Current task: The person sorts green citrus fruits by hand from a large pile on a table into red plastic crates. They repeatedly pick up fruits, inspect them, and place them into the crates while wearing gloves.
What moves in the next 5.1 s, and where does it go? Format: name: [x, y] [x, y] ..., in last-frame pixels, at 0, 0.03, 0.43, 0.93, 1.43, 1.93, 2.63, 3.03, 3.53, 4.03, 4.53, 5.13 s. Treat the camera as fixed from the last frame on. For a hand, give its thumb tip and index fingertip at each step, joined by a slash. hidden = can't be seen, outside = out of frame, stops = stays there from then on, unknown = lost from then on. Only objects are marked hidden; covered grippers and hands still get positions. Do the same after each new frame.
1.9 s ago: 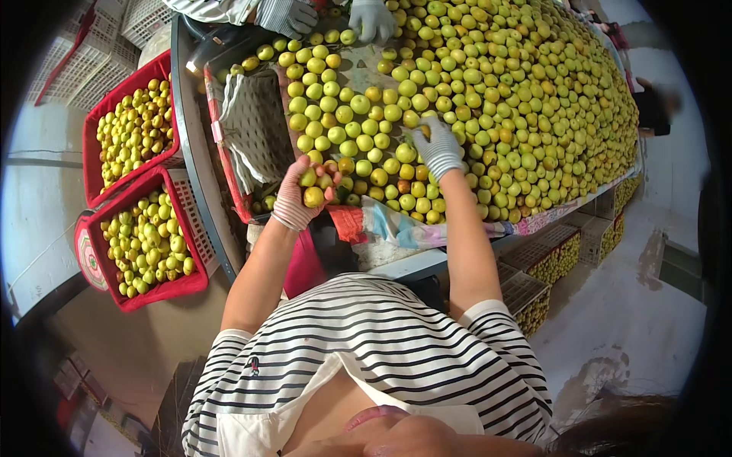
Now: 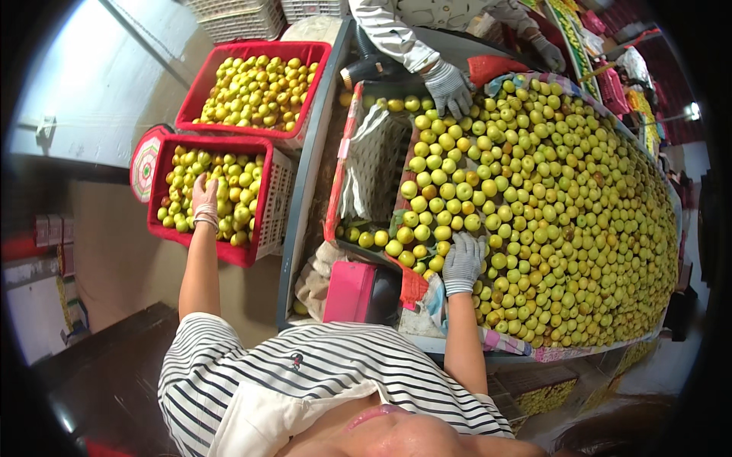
black hair dryer: [371, 70] [371, 70] [371, 70] [350, 57] [320, 179] [329, 181] [335, 165] stops
left hand: [220, 173]/[212, 169] [226, 163]/[218, 156] [346, 43]/[345, 45] [326, 11]/[311, 16] [323, 119]/[321, 114] [342, 123]/[324, 118] [353, 99]/[334, 77] [407, 178]/[407, 163] [454, 229]/[467, 220] [421, 244]/[427, 210] [415, 233]/[417, 202] [414, 238]/[419, 206]
right hand: [455, 246]/[459, 235] [456, 246]/[460, 235] [450, 249]/[453, 238] [447, 249]/[452, 238] [451, 239]/[451, 232] [453, 241]/[455, 233] [464, 243]/[469, 232] [540, 238]/[559, 228] [468, 234]/[487, 217] [482, 314]/[508, 283] [431, 253]/[456, 227] [531, 198]/[554, 191]

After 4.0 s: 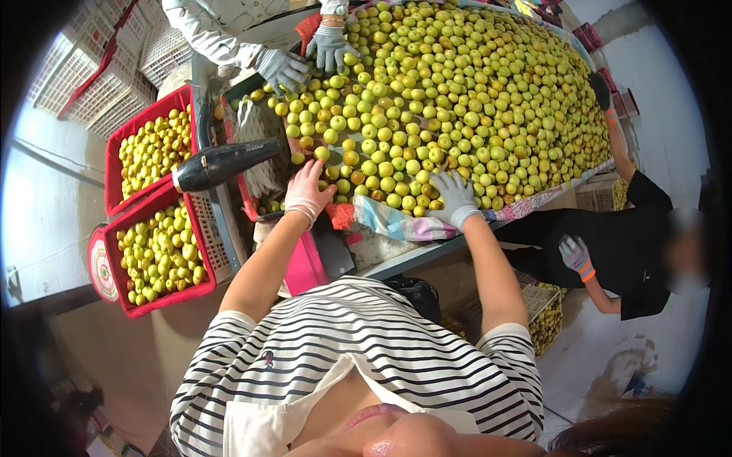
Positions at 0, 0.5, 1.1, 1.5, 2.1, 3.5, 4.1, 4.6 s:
left hand: [335, 188]/[322, 159] [323, 182]/[309, 157] [324, 186]/[311, 159] [323, 181]/[305, 155] [325, 179]/[306, 157] [332, 185]/[313, 159] [330, 181]/[312, 156] [327, 192]/[323, 159]
right hand: [430, 214]/[433, 175] [349, 192]/[355, 158] [407, 99]/[423, 81] [316, 144]/[323, 119] [367, 204]/[359, 175] [335, 135]/[335, 110] [349, 192]/[343, 168] [354, 131]/[353, 124]

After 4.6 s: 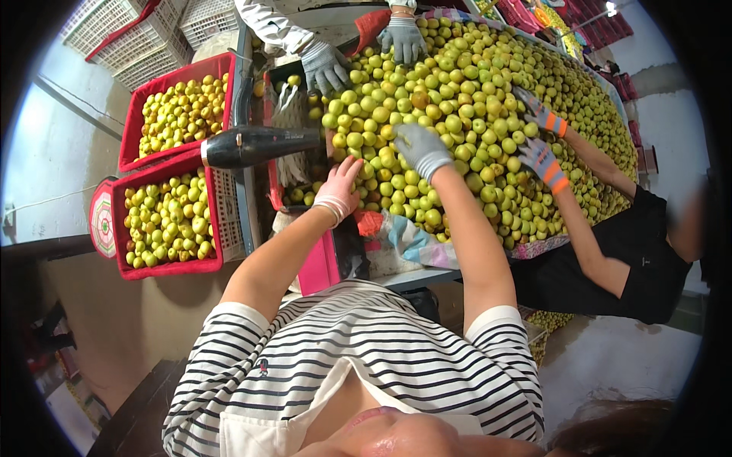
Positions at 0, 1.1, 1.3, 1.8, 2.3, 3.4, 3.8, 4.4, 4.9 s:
left hand: [356, 193]/[359, 160] [359, 179]/[366, 165] [359, 173]/[361, 159] [339, 186]/[339, 179] [349, 202]/[345, 187] [349, 188]/[346, 182] [357, 187]/[352, 180] [355, 190]/[354, 179] [352, 187]/[350, 171]
right hand: [398, 140]/[397, 133] [398, 171]/[397, 164] [382, 169]/[388, 158] [369, 167]/[371, 133] [365, 126]/[369, 106] [407, 152]/[408, 136] [369, 147]/[371, 152] [371, 162]/[378, 134] [389, 107]/[393, 91]

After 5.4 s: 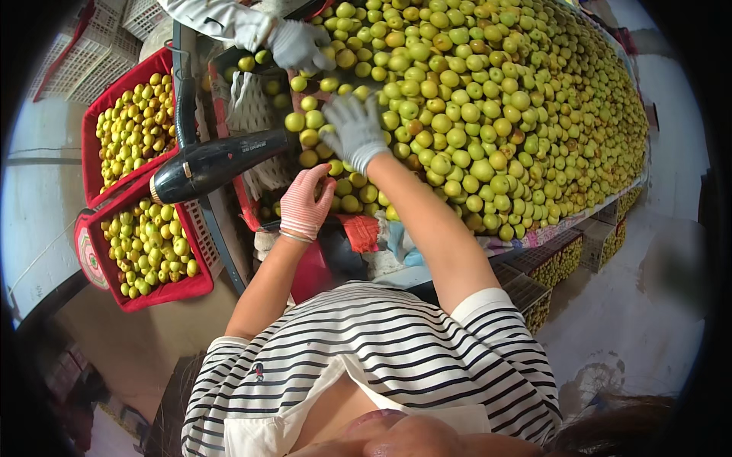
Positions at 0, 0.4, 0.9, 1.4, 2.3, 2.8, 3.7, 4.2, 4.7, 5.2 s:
yellow-green fruit: hidden hidden hidden hidden hidden hidden [170, 239] [150, 238] hidden hidden
left hand: [334, 182]/[328, 165] [334, 183]/[330, 165] [337, 182]/[332, 168] [336, 182]/[330, 167] [330, 181]/[325, 165] [328, 179]/[323, 163] [154, 233]/[158, 224] [145, 243]/[152, 237] [346, 161]/[340, 136] [380, 103]/[367, 87]
right hand: [330, 133]/[337, 105] [416, 196]/[411, 175] [347, 154]/[351, 135] [372, 108]/[386, 77] [360, 92]/[359, 74] [403, 54]/[414, 38] [421, 64]/[430, 49] [413, 60]/[423, 47] [418, 66]/[426, 54] [412, 81]/[424, 59]

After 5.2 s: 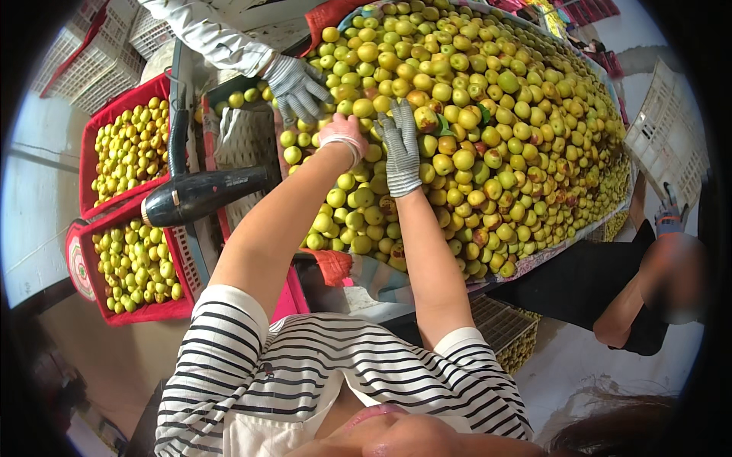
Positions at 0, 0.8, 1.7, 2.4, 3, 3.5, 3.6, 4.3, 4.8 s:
handful of green fruits: hidden [351, 151] [345, 169] [330, 179] [339, 188] [331, 184] [320, 187] [306, 202] [310, 210]
left hand: [358, 143]/[347, 127] [348, 141]/[360, 139] [357, 166]/[349, 155] [309, 153]/[334, 155] [324, 159]/[341, 157] [342, 175]/[339, 167] [327, 178]/[327, 170] [274, 178]/[309, 181] [281, 180]/[310, 191]
right hand: [385, 121]/[399, 99] [358, 162]/[357, 139] [449, 130]/[452, 124] [355, 142]/[367, 116] [316, 178]/[325, 141] [336, 114]/[339, 106] [366, 155]/[365, 139] [332, 161]/[333, 149] [341, 111]/[339, 101]

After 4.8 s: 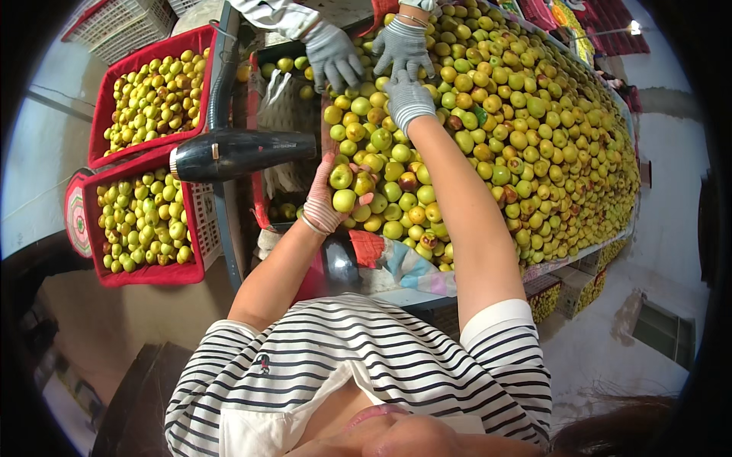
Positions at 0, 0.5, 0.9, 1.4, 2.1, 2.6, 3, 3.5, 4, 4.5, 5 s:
handful of green fruits: [349, 186] [347, 186] [346, 187] [343, 187] [321, 235] [178, 253] [163, 232] hidden hidden hidden hidden
green leaf: [456, 187] [456, 187] [456, 187] [456, 187] [456, 187] [456, 187] [456, 187] [452, 190] [418, 185] [353, 182] hidden
round green fruit: hidden hidden hidden hidden hidden hidden hidden [448, 145] [448, 145] [448, 145] [398, 149]
left hand: [325, 153]/[352, 168] [328, 154]/[352, 167] [325, 153]/[349, 167] [320, 156]/[345, 169] [302, 201]/[337, 191] [148, 255]/[169, 221] [145, 240]/[155, 230] [366, 225]/[381, 201] [363, 167]/[360, 164] [370, 224]/[378, 209] [365, 144]/[369, 134]
right hand: [389, 97]/[386, 87] [394, 68]/[398, 65] [421, 109]/[413, 90] [360, 136]/[360, 121] [325, 200]/[331, 193] [357, 186]/[358, 156] [369, 132]/[372, 118] [429, 200]/[430, 187] [393, 215]/[400, 195] [407, 182]/[406, 175] [376, 161]/[379, 133]

